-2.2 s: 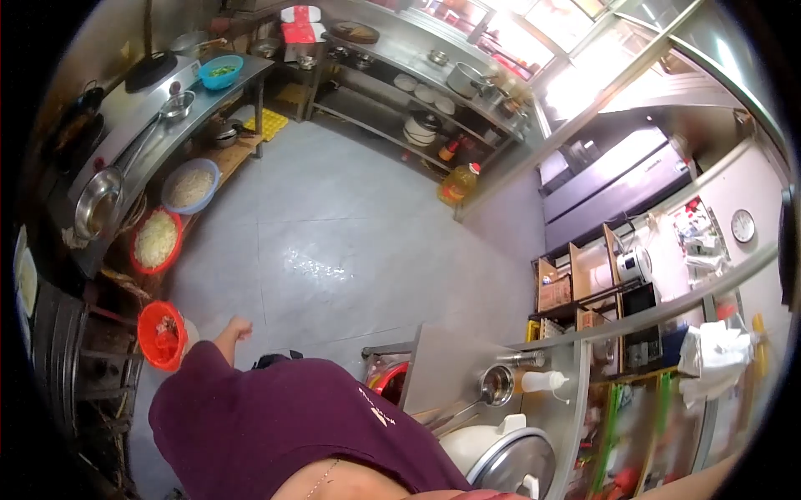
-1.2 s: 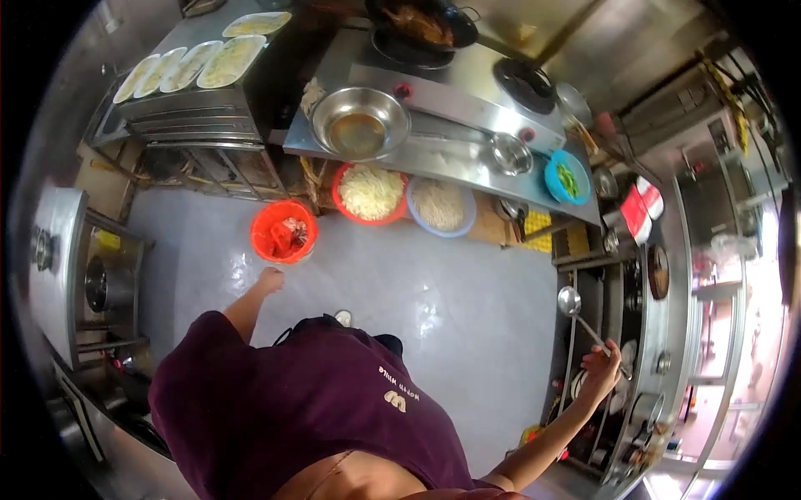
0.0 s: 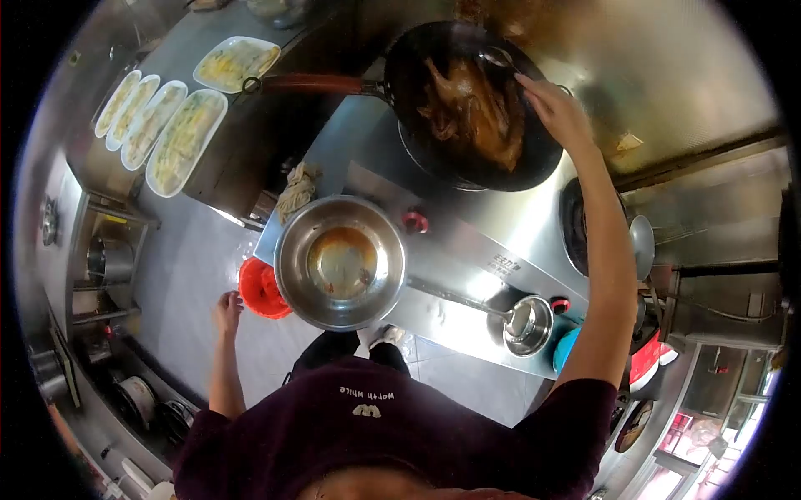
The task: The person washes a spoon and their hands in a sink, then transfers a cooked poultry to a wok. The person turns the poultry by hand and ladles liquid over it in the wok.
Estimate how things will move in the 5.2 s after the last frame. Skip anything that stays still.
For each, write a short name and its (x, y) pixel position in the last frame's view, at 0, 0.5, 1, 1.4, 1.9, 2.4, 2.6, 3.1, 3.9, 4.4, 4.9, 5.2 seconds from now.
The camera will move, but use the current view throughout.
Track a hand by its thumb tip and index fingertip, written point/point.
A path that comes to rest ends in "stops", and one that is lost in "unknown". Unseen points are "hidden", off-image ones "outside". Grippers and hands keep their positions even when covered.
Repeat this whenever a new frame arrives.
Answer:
small steel ladle: (511, 69) (480, 51) (508, 68) (497, 61) (516, 80) (553, 152) (578, 140) (490, 175) (521, 149) (527, 182) (551, 149) (556, 112)
whole browned poultry: (476, 112) (474, 113) (480, 115) (478, 112) (484, 123) (483, 134) (475, 118) stops
left hand: (232, 296)/(237, 297) (259, 369)/(264, 372) (258, 338)/(263, 341) (266, 343)/(272, 346) (266, 342)/(271, 345) (274, 333)/(278, 336) (275, 331)/(279, 334) (277, 337)/(281, 340) (274, 323)/(279, 326) (278, 341)/(282, 344) stops
right hand: (535, 95)/(524, 77) (502, 70)/(492, 60) (520, 84)/(512, 76) (509, 74)/(503, 70) (522, 86)/(524, 85) (570, 151)/(566, 147) (594, 161)/(589, 153) (521, 207)/(517, 194) (553, 137)/(545, 139) (569, 184)/(560, 182) (592, 149)/(583, 150) (569, 119)/(565, 113)

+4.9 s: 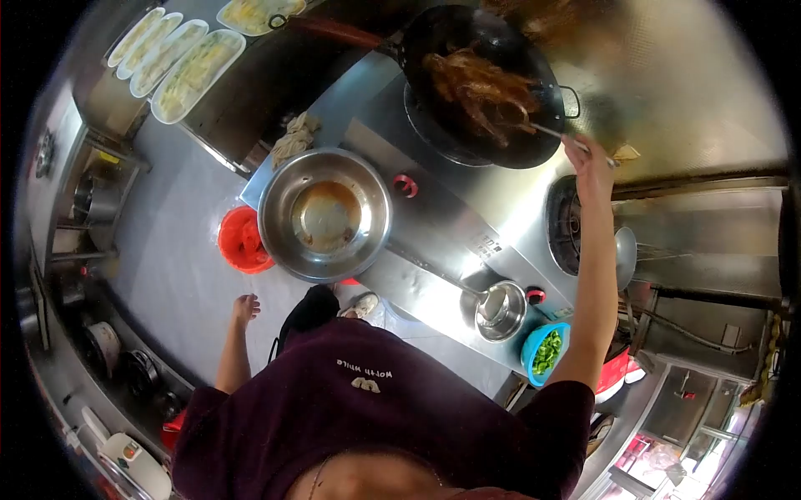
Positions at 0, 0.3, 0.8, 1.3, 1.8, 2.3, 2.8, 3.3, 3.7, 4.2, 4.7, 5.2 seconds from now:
small steel ladle: (548, 131) (558, 98) (539, 145) (534, 136) (484, 144) (520, 133) (506, 153) (509, 119) (509, 58) (514, 137) (527, 139) (529, 149)
right hand: (588, 137)/(579, 137) (569, 105)/(567, 100) (569, 150)/(560, 148) (559, 131)/(552, 131) (503, 168)/(500, 156) (542, 131)/(536, 127) (548, 162)/(540, 159) (563, 124)/(553, 123) (537, 59)/(531, 58) (526, 155)/(522, 148) (564, 137)/(557, 138) (567, 160)/(560, 158)

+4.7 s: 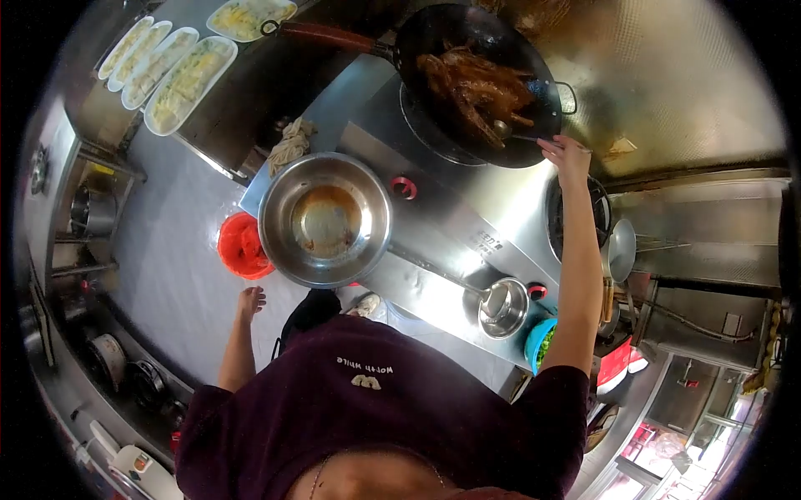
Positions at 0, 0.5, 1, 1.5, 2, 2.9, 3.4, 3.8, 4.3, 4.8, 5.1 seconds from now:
small steel ladle: (526, 137) (528, 147) (565, 107) (548, 141) (516, 141) (555, 119) (512, 132) (541, 145) (574, 98) (527, 138) (531, 150)
right hand: (562, 135)/(555, 136) (566, 157)/(559, 155) (591, 113)/(587, 110) (583, 144)/(575, 141) (556, 148)/(548, 146) (579, 118)/(574, 117) (548, 132)/(542, 132) (583, 160)/(575, 155) (592, 105)/(587, 103) (558, 135)/(551, 135) (567, 157)/(559, 155)

